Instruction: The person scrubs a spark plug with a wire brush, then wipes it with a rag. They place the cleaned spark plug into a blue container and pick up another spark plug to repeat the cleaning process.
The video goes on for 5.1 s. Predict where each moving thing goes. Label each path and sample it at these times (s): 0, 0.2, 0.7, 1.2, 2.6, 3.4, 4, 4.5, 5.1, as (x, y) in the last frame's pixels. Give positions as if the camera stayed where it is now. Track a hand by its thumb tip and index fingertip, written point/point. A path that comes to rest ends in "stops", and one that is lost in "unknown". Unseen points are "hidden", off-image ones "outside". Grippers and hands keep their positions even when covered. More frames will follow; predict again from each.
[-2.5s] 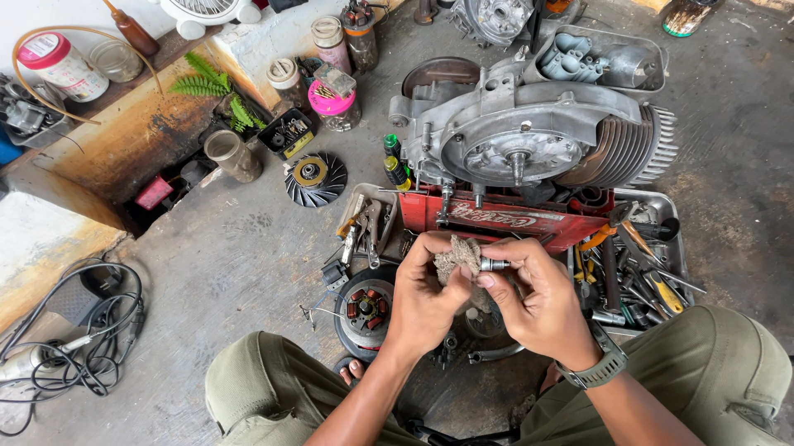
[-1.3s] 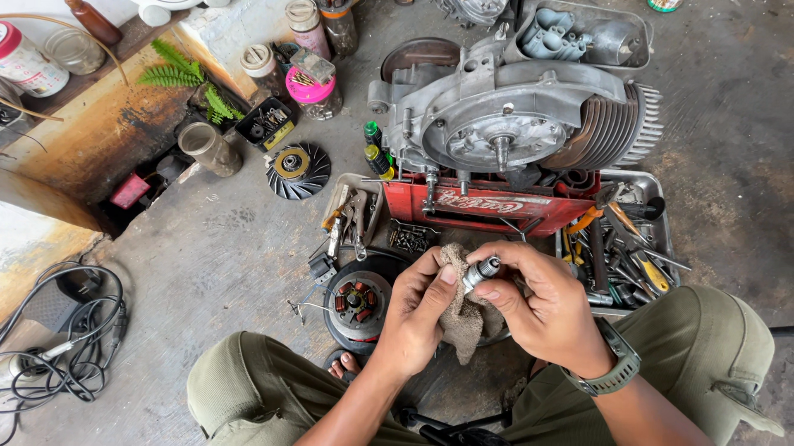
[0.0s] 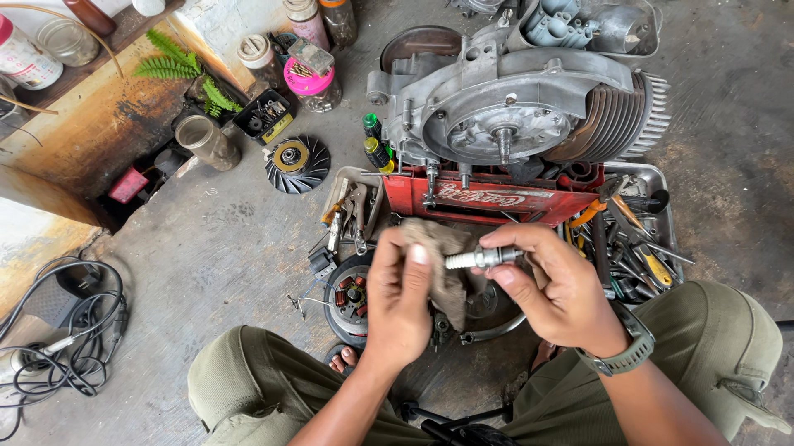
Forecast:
spark plug with white insulator: (481, 258) (488, 250) (484, 246) (487, 243) (489, 236) (459, 246) (457, 228) (481, 221) (486, 205)
brown rag: (438, 266) (421, 254) (437, 255) (452, 258) (433, 253) (432, 237) (395, 234) (449, 275) (471, 260)
left hand: (423, 249)/(430, 263) (393, 242)/(408, 244) (425, 257)/(431, 252) (463, 263)/(456, 256) (405, 229)/(419, 237) (429, 234)/(423, 237) (355, 213)/(379, 198) (430, 227)/(455, 214) (469, 243)/(490, 248)
right hand: (501, 274)/(490, 242) (509, 262)/(497, 232) (503, 255)/(490, 232) (495, 254)/(483, 234) (507, 239)/(494, 221) (468, 257)/(461, 235) (468, 239)/(449, 221) (498, 220)/(459, 222) (503, 214)/(475, 202)

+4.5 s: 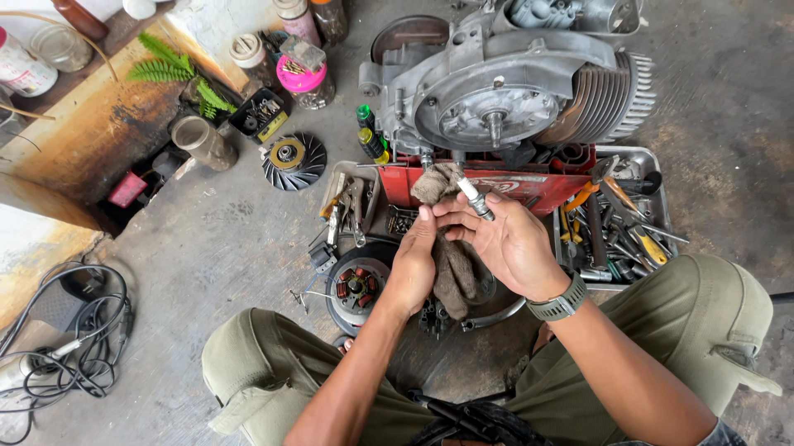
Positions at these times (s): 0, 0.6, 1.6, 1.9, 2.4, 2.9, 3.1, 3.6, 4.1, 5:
spark plug with white insulator: (475, 198) (479, 182) (391, 225) (345, 312) (278, 326) (226, 349) (230, 344) (161, 315) (32, 314) outside
brown rag: (447, 254) (468, 238) (380, 319) (328, 350) (293, 384) (249, 417) (258, 410) (196, 386) (83, 361) (27, 365)
small blue container of spark plugs: hidden outside outside outside outside (213, 94) (191, 75) (73, 46) outside outside
left hand: (426, 208)/(450, 195) (465, 222)/(486, 226) (361, 341)/(340, 265) (305, 344)/(320, 312) (295, 344)/(299, 328) (243, 374)/(260, 353) (246, 364)/(264, 349) (184, 338)/(205, 321) (51, 329)/(76, 319) outside/(6, 331)
right hand: (491, 197)/(454, 201) (495, 189)/(469, 180) (416, 238)/(403, 233) (357, 330)/(358, 307) (361, 252)/(355, 265) (363, 150)/(353, 184) (353, 144)/(337, 168) (292, 140)/(275, 166) (263, 235)/(254, 260) (261, 244)/(264, 275)

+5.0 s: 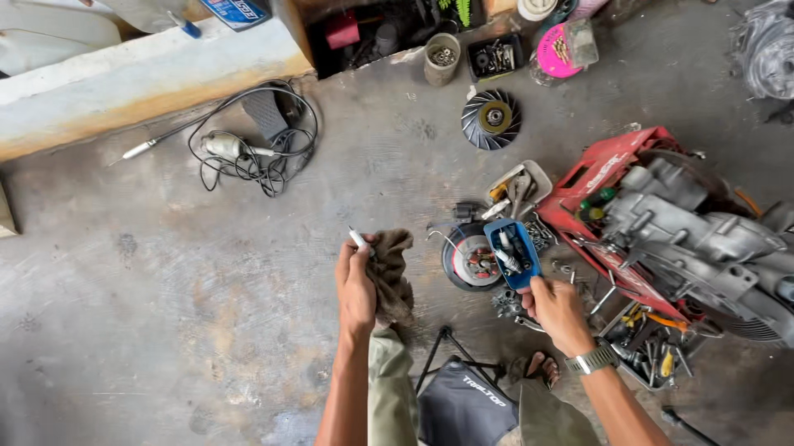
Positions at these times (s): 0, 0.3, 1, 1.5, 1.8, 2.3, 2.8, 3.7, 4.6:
spark plug with white insulator: (359, 239) (373, 252) (367, 239) (404, 238) (417, 243) (442, 242) (472, 235) (480, 225) (480, 225)
brown rag: (391, 279) (397, 283) (383, 272) (410, 268) (420, 269) (432, 264) (429, 268) (419, 273) (457, 280)
small blue container of spark plugs: (511, 251) (496, 258) (469, 244) (463, 249) (452, 247) (442, 251) stops
left hand: (363, 248)/(375, 239) (382, 260)/(388, 249) (381, 246)/(384, 239) (414, 242)/(416, 241) (424, 249)/(424, 246) (456, 252)/(445, 243) (428, 249)/(428, 243) (405, 259)/(406, 252) (426, 267)/(432, 256)
right hand: (530, 282)/(519, 302) (520, 287)/(510, 301) (496, 262)/(489, 279) (481, 245)/(494, 256) (464, 241)/(476, 245) (445, 236)/(439, 229) (472, 229)/(472, 226) (456, 259)/(450, 229) (477, 283)/(469, 262)

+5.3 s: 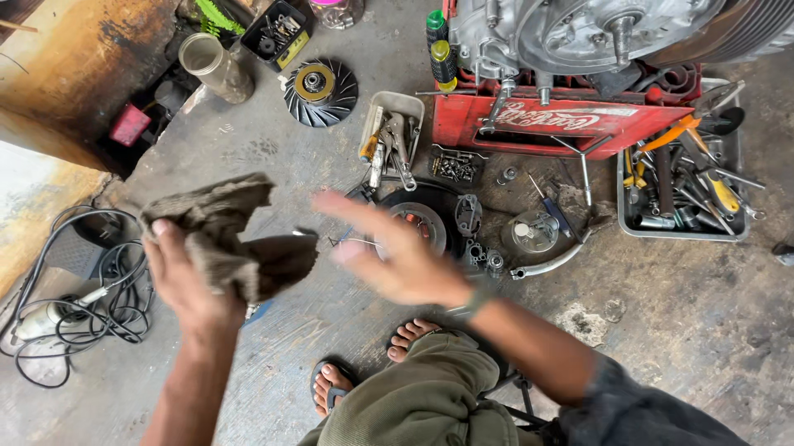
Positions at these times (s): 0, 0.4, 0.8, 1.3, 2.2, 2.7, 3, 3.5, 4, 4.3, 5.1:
brown rag: (230, 238) (303, 273) (426, 243) (429, 221) (268, 280) (264, 278) (266, 279) (271, 277) (254, 293) (230, 317) (148, 388)
wire brush: hidden hidden hidden hidden (258, 215) (261, 218) (263, 220) (267, 222) (250, 233) (224, 249) (119, 312)
left hand: (179, 232)/(177, 222) (281, 228)/(294, 229) (444, 208)/(428, 205) (423, 202)/(435, 185) (278, 251)/(271, 257) (275, 255)/(269, 260) (277, 256)/(272, 261) (282, 257)/(276, 264) (266, 270)/(259, 275) (239, 289)/(235, 295) (150, 349)/(148, 354)
right hand: (341, 250)/(321, 202) (598, 236)/(591, 227) (562, 231)/(569, 225) (551, 236)/(558, 229) (353, 176)/(344, 155) (367, 170)/(355, 146) (379, 133)/(367, 126) (367, 116)/(388, 106) (362, 166)/(364, 151) (365, 173)/(375, 167) (363, 147)/(361, 140)

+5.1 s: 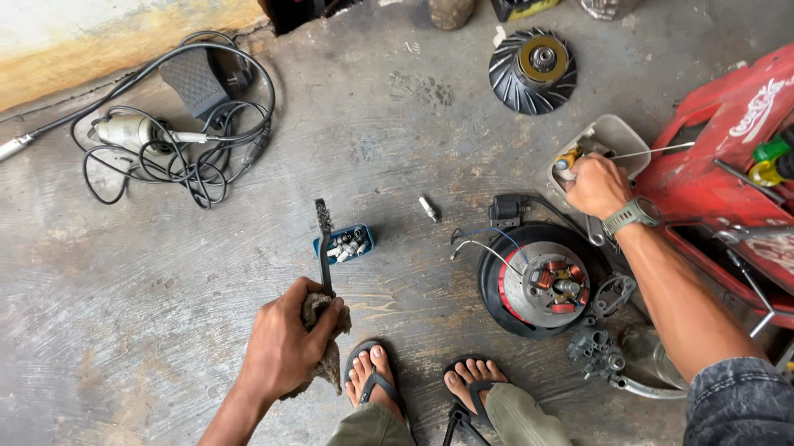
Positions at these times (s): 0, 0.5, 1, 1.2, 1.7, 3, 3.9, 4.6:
brown rag: (323, 341) (323, 341) (355, 351) (385, 339) (384, 320) (345, 325) (357, 320) (361, 320)
wire brush: (324, 245) (311, 262) (351, 272) (387, 267) (394, 275) (339, 263) (433, 198) (439, 203)
folded reddish sandpaper: hidden (521, 205) (397, 259) stops
left hand: (342, 302)/(329, 301) (333, 308)/(329, 310) (365, 318)/(363, 323) (395, 316)/(393, 303) (354, 295)/(346, 302) (328, 328)/(335, 305) (338, 326)/(350, 313) (343, 327)/(352, 310)
right hand: (573, 184)/(571, 175) (530, 221)/(540, 207) (408, 276)/(410, 270) (380, 293)/(369, 292) (382, 294)/(374, 275) (351, 255)/(342, 258) (409, 219)/(399, 214) (409, 229)/(399, 224)

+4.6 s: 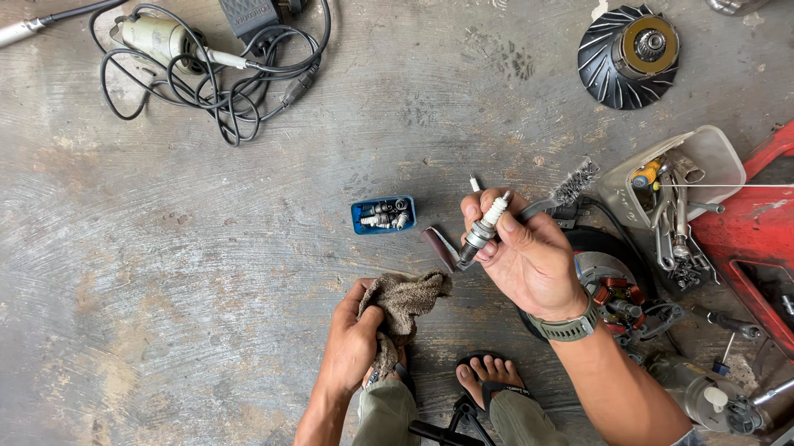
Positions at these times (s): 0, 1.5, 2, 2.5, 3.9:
brown rag: (402, 307) (399, 304) (392, 301) (385, 289) (349, 278)
wire brush: (550, 199) (556, 194) (554, 198) (546, 198) (583, 195)
spark plug with white insulator: (484, 228) (489, 227) (486, 228) (480, 227) (526, 220)
left hand: (381, 312)/(393, 295) (377, 309)/(391, 294) (375, 299)/(384, 284) (369, 293)/(377, 272) (329, 269)/(324, 263)
right hand: (503, 224)/(488, 215) (507, 218)/(494, 213) (504, 221)/(488, 210) (498, 223)/(483, 208) (541, 210)/(531, 203)

